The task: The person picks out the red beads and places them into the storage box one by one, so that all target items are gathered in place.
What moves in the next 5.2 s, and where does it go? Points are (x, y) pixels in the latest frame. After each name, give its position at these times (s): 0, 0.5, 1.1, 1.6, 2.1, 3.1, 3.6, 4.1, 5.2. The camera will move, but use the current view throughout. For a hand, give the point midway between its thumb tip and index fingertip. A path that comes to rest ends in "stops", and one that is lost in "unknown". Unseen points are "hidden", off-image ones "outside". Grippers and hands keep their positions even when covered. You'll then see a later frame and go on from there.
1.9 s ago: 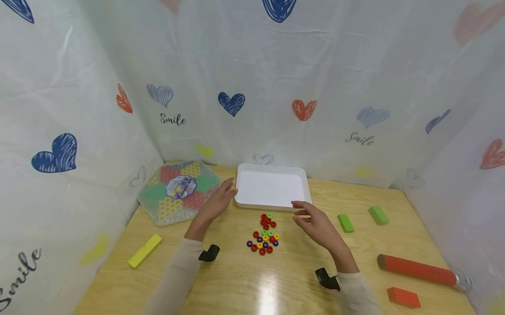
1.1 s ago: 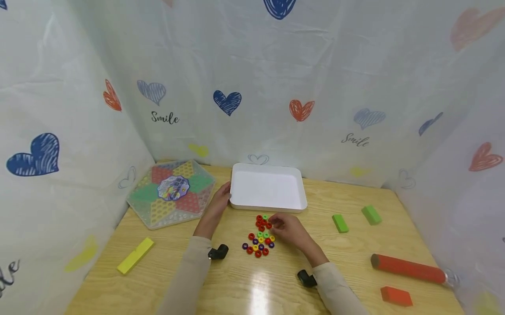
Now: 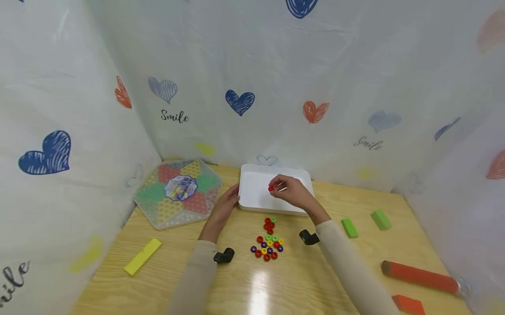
red bead: (271, 188) (255, 173) (248, 181) stops
red bead: (271, 226) (271, 226) (271, 226) (271, 226) (271, 226) (272, 226) (278, 219) (281, 191) (262, 173)
right hand: (268, 193) (254, 177) (246, 184) (251, 180) (261, 208) (269, 232) (275, 223) (278, 196) (260, 176)

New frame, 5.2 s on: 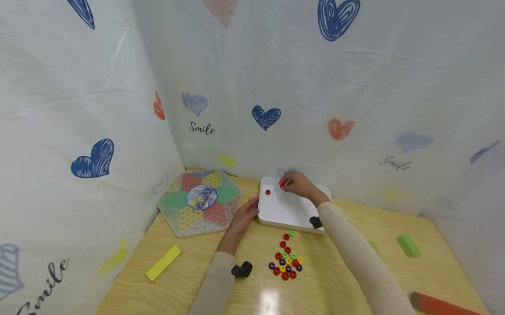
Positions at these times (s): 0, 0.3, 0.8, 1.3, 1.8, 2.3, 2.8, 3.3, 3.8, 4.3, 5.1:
red bead: (282, 186) (278, 187) (274, 191) stops
red bead: (286, 236) (286, 236) (286, 236) (286, 236) (286, 236) (286, 236) (287, 237) (287, 238) (297, 217) (298, 195) (288, 184)
right hand: (279, 189) (274, 190) (271, 194) (277, 190) (285, 217) (285, 235) (283, 240) (283, 242) (293, 220) (294, 198) (286, 188)

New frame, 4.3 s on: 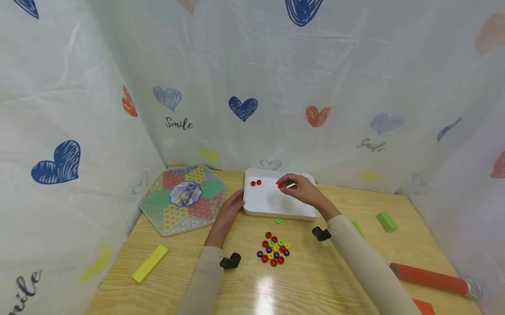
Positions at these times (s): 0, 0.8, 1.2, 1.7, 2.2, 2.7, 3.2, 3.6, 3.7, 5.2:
red bead: (281, 186) (272, 175) (267, 181) stops
red bead: (268, 234) (268, 234) (268, 234) (268, 234) (268, 234) (268, 234) (268, 234) (270, 235) (270, 235) (282, 203)
right hand: (277, 189) (270, 179) (265, 184) (264, 187) (268, 184) (267, 200) (261, 225) (261, 235) (261, 236) (277, 206)

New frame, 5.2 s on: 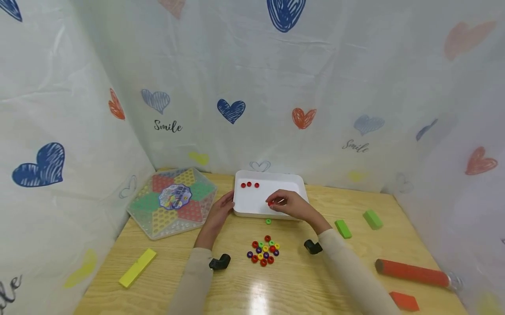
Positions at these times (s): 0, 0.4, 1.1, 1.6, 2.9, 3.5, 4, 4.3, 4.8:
red bead: (271, 203) (271, 185) (267, 179) (265, 186) stops
red bead: (267, 238) (267, 238) (267, 238) (267, 238) (267, 238) (267, 238) (267, 239) (268, 238) (276, 218)
right hand: (267, 206) (268, 188) (264, 183) (263, 189) (263, 209) (265, 240) (263, 243) (263, 242) (273, 222)

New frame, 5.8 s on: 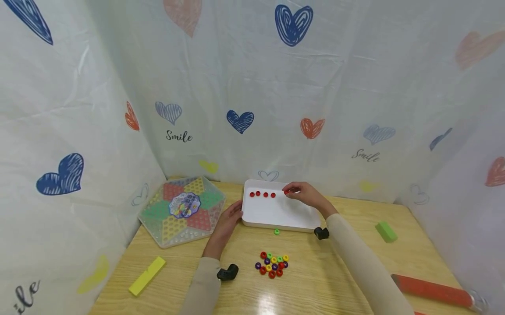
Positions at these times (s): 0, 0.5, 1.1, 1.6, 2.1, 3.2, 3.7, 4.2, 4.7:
right hand: (283, 195) (282, 192) (278, 194) (278, 197) (279, 198) (265, 238) (259, 257) (258, 261) (256, 262)

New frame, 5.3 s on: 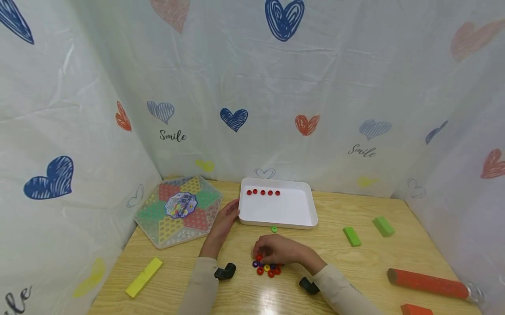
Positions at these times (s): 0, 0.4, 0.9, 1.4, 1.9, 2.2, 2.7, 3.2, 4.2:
red bead: (259, 257) (264, 242) (282, 209) (288, 194) (285, 188) (285, 187) (286, 190) stops
right hand: (254, 264) (260, 248) (277, 213) (284, 197) (282, 191) (282, 192) (284, 194) (281, 196) (285, 202)

